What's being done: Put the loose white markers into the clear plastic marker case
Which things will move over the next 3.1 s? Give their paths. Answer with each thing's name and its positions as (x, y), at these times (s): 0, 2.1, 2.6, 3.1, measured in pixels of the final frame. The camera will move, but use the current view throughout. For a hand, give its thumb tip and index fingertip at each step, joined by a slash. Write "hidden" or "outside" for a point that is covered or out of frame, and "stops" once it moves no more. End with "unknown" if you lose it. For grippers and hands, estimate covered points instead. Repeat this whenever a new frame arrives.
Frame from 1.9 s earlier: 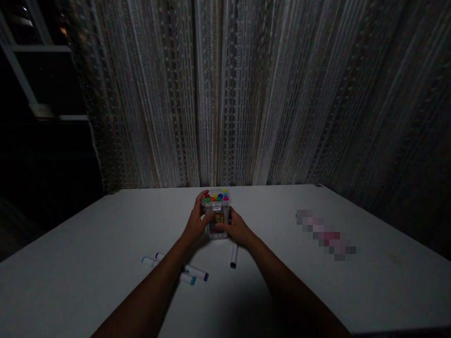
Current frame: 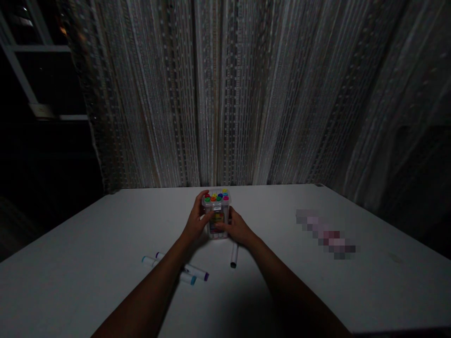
left hand: (214, 210)/(209, 192) (214, 201)/(209, 194) (209, 203)/(208, 193) (216, 210)/(208, 193)

